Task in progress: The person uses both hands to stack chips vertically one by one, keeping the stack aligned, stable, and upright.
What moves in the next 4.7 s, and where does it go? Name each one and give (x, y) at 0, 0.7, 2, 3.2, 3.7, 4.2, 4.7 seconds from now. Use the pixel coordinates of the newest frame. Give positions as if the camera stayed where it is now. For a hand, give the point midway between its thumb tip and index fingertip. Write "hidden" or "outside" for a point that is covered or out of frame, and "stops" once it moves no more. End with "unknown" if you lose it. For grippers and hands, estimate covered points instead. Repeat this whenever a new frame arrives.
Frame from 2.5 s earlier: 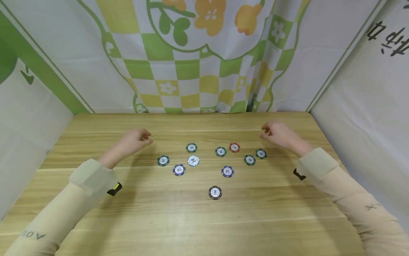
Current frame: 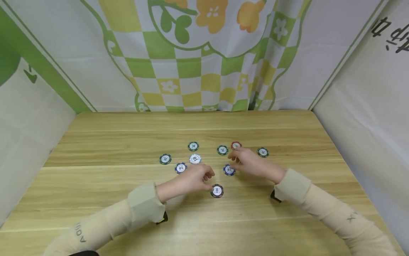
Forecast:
blue poker chip: (229, 170) (229, 169) (230, 170) (234, 174) (232, 176) (228, 180) (225, 183)
left hand: (208, 181) (211, 187) (211, 190) (211, 188) stops
right hand: (223, 161) (222, 166) (221, 170) (227, 168) (227, 170) (223, 173) (221, 176)

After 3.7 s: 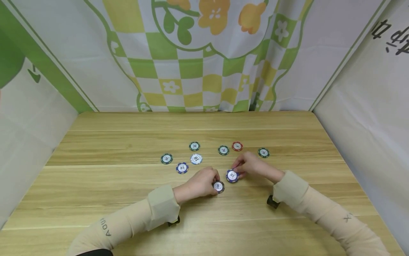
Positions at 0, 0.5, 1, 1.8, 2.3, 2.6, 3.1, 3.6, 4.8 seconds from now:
blue poker chip: (233, 176) (228, 179) (226, 182) (223, 184) (220, 185) stops
right hand: (228, 170) (224, 173) (222, 176) (219, 178) (218, 179) (217, 179) (217, 179) (216, 179) (237, 158)

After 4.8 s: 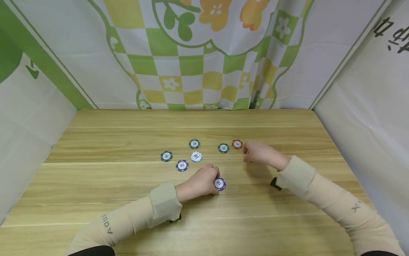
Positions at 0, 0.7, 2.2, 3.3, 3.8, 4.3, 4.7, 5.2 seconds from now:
green poker chip: hidden (252, 156) (252, 160) (241, 170) (233, 174) (228, 178) (224, 180) (222, 183)
right hand: (237, 156) (244, 153) (245, 156) (237, 164) (229, 168) (224, 172) (221, 174) (219, 176)

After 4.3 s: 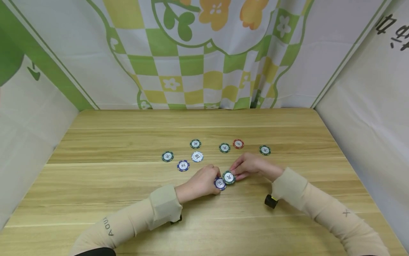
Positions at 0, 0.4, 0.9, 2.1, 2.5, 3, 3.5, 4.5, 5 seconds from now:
green poker chip: (229, 178) (226, 180) (223, 183) stops
right hand: (225, 171) (222, 174) (220, 176) (218, 177) (220, 177) (230, 172) (239, 162) (253, 148) (255, 146)

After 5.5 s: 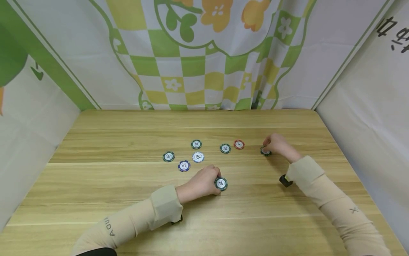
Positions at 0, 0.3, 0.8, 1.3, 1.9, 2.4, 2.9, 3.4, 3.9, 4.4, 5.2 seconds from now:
green poker chip: (266, 151) (265, 151) (265, 152) (263, 153) (260, 160) (253, 164) (247, 168) (240, 170) (232, 174) (228, 179) (225, 181)
right hand: (257, 148) (257, 150) (257, 150) (256, 151) (254, 155) (246, 159) (242, 161) (234, 165) (228, 168) (224, 172) (221, 174)

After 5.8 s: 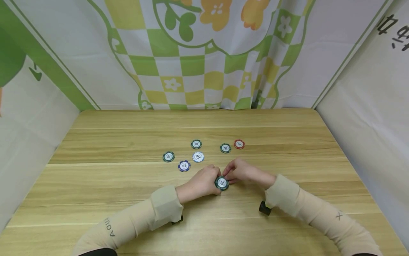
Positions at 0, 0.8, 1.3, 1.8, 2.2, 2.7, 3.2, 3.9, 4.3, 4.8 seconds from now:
right hand: (219, 176) (218, 177) (221, 167) (227, 150) (230, 144) (233, 141) (232, 143) (233, 146) (235, 146) (237, 147)

